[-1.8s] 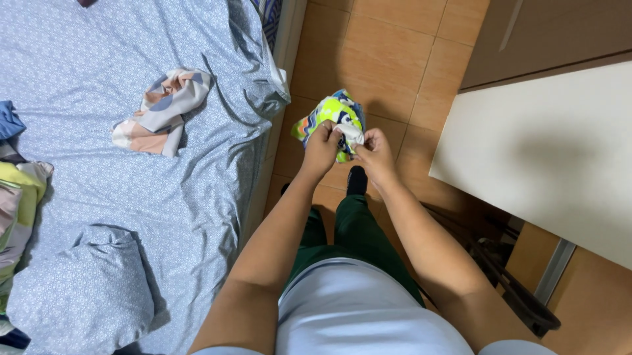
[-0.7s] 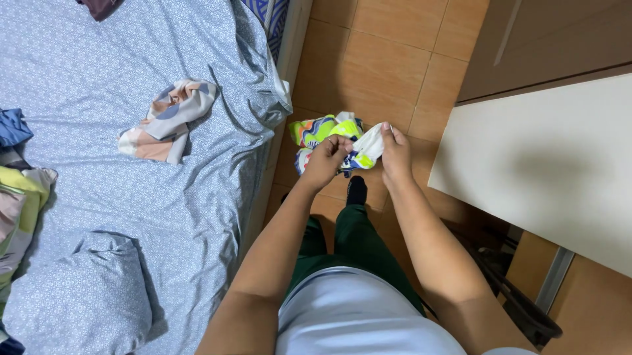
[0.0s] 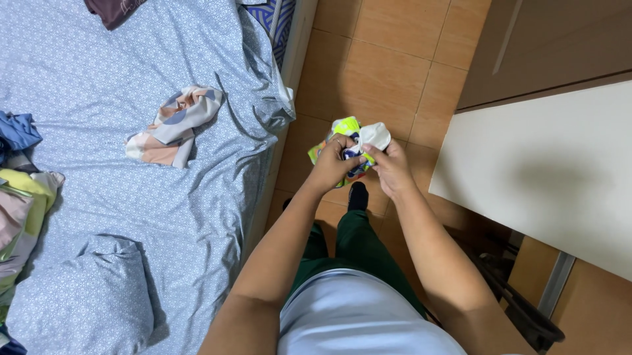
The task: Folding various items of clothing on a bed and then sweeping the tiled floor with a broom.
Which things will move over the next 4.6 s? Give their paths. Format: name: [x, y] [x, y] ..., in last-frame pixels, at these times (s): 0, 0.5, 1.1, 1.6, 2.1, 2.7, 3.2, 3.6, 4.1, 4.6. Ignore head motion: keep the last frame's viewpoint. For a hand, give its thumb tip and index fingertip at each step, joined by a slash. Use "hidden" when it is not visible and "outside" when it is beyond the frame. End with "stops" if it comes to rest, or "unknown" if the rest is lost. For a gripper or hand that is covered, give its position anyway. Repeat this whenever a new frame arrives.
neon green, navy and white patterned shorts: [354, 148] [346, 149] [355, 168] [354, 176] [363, 161] [359, 165] [349, 149] [361, 150] [362, 138] [358, 132]
left hand: [364, 159]/[355, 153] [348, 141]/[352, 143] [363, 176]/[356, 160] [361, 144]/[354, 151] [343, 145]/[325, 106] [353, 134]/[357, 141] [353, 161]/[345, 144] [344, 148]/[339, 150] [322, 130]/[320, 134] [340, 138]/[343, 137]
right hand: [368, 145]/[370, 132] [356, 149]/[359, 138] [368, 167]/[368, 158] [368, 172]/[366, 160] [413, 126]/[406, 126] [430, 127]/[432, 124] [391, 128]/[367, 130] [363, 150]/[361, 141] [405, 127]/[394, 125] [353, 130]/[356, 130]

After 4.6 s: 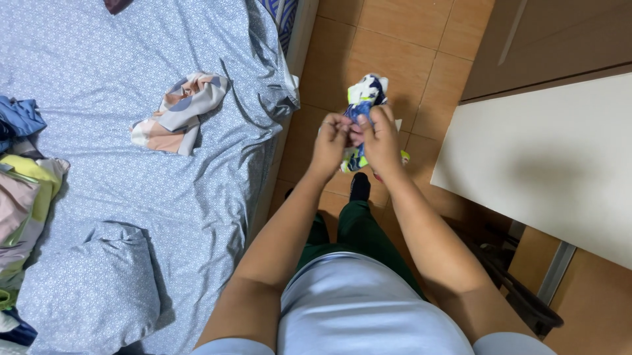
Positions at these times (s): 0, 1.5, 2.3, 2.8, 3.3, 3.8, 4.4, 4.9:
neon green, navy and white patterned shorts: [365, 118] [321, 155] [351, 134] [341, 157] [345, 182] [340, 151] [347, 143] [348, 138]
left hand: [347, 125]/[349, 124] [331, 167]/[333, 166] [317, 124]/[308, 129] [346, 164]/[350, 156] [335, 176]/[349, 168] [310, 157]/[306, 138] [319, 145]/[309, 130] [326, 119]/[334, 127]
right hand: [361, 117]/[363, 117] [316, 175]/[323, 173] [377, 149]/[384, 134] [353, 158]/[361, 147] [365, 186]/[358, 178] [387, 167]/[389, 163] [390, 135]/[385, 143] [392, 105]/[389, 110]

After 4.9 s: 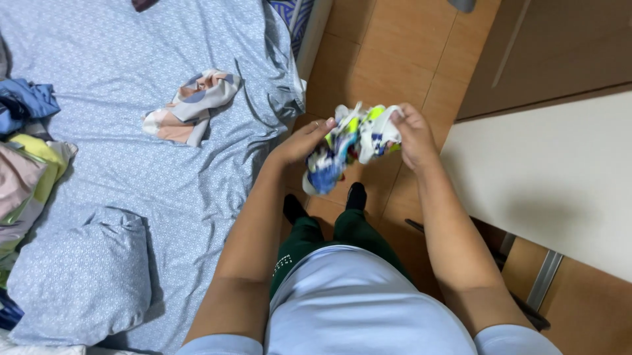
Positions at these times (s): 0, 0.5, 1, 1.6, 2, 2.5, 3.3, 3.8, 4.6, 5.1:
neon green, navy and white patterned shorts: [351, 141] [304, 170] [206, 178] [28, 219] [44, 206] stops
pink, grey and white patterned cloth: [192, 108] [192, 108] [192, 108] [197, 115] [189, 112] [178, 108] [216, 105] [232, 129] [284, 116] [196, 168]
left hand: [332, 120]/[338, 130] [291, 140]/[308, 142] [107, 167]/[105, 170] [62, 220]/[25, 231] [204, 183]/[177, 165] [213, 190]/[214, 190] [204, 174]/[189, 158] [176, 186]/[159, 175] [248, 190]/[251, 166] [147, 183]/[134, 177]
right hand: [392, 113]/[389, 117] [300, 176]/[303, 129] [233, 181]/[233, 163] [205, 132]/[198, 110] [115, 72]/[103, 51] [178, 96]/[186, 88] [218, 124]/[224, 106] [240, 149]/[234, 137] [281, 147]/[271, 124] [196, 187]/[178, 192]

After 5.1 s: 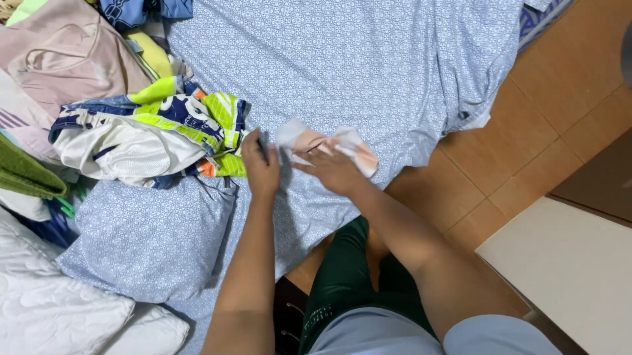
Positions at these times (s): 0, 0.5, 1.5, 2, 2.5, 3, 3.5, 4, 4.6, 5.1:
neon green, navy and white patterned shorts: [153, 133] [153, 133] [153, 133] [153, 133] [153, 133] [153, 133] [160, 128] [261, 146] [355, 101] [434, 74]
pink, grey and white patterned cloth: [328, 148] [443, 101] [446, 133] [444, 156] [473, 192] [415, 114] outside stops
left hand: [269, 143]/[255, 129] [370, 175]/[384, 150] [353, 202]/[352, 170] [350, 211]/[361, 197] [278, 180]/[271, 169] [214, 156]/[181, 150] [238, 141]/[219, 133] [327, 147]/[314, 124] [347, 104]/[366, 79] [409, 11]/[385, 13]
right hand: [317, 169]/[292, 164] [412, 108]/[427, 84] [446, 145]/[451, 124] [419, 174]/[439, 155] [456, 200]/[461, 194] [432, 133]/[421, 106] [377, 68]/[360, 23] [342, 139]/[310, 114] [415, 7]/outside [505, 54]/[494, 53]

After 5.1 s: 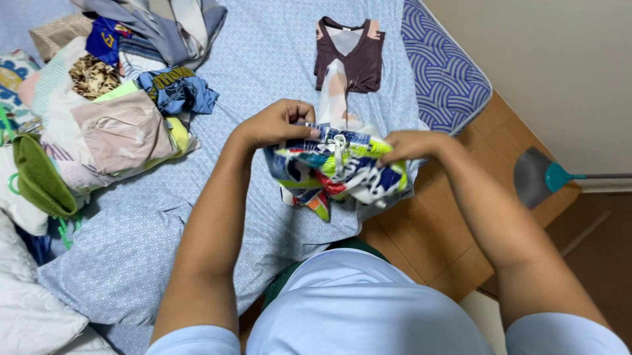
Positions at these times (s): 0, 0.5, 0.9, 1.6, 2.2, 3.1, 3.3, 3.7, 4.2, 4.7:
neon green, navy and white patterned shorts: [336, 166] [296, 98] [276, 147] [251, 122] [255, 128] [239, 125] [227, 126] [276, 193] [264, 173] [273, 182]
left hand: [317, 136]/[308, 135] [231, 85]/[216, 80] [289, 162]/[271, 162] [194, 149]/[209, 139] [241, 142]/[216, 112] [209, 111]/[207, 96] [202, 122]/[181, 93] [160, 185]/[105, 162] [173, 180]/[175, 173] [224, 219]/[213, 215]
right hand: [380, 164]/[379, 163] [365, 56]/[357, 47] [319, 95]/[316, 82] [303, 107]/[301, 89] [264, 93]/[251, 94] [263, 156]/[246, 119] [254, 150]/[249, 135] [312, 173]/[306, 168] [308, 100]/[307, 96] [312, 175]/[325, 144]

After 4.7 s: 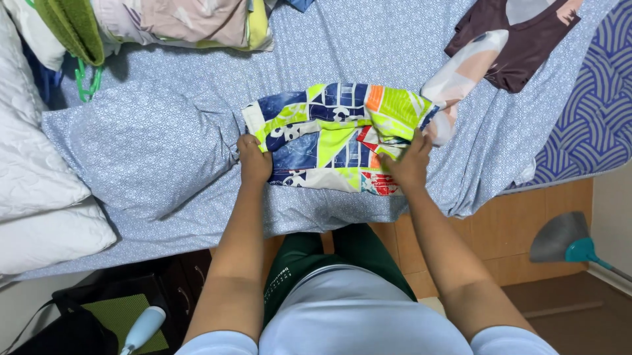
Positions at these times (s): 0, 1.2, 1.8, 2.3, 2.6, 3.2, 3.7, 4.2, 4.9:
neon green, navy and white patterned shorts: [336, 138] [337, 131] [335, 131] [336, 148] [326, 154] [333, 147] [333, 153] [333, 153] [339, 141]
left hand: [265, 151]/[257, 141] [389, 140]/[386, 113] [367, 132]/[357, 94] [300, 140]/[301, 134] [322, 170]/[310, 161] [335, 151]/[329, 146] [386, 149]/[378, 133] [392, 153]/[388, 146] [402, 85]/[392, 84]
right hand: [384, 155]/[419, 130] [398, 144]/[401, 134] [405, 94]/[407, 101] [374, 195]/[371, 180] [403, 155]/[400, 161] [425, 130]/[435, 111] [374, 189]/[378, 164] [378, 192]/[376, 177] [394, 185]/[400, 179]

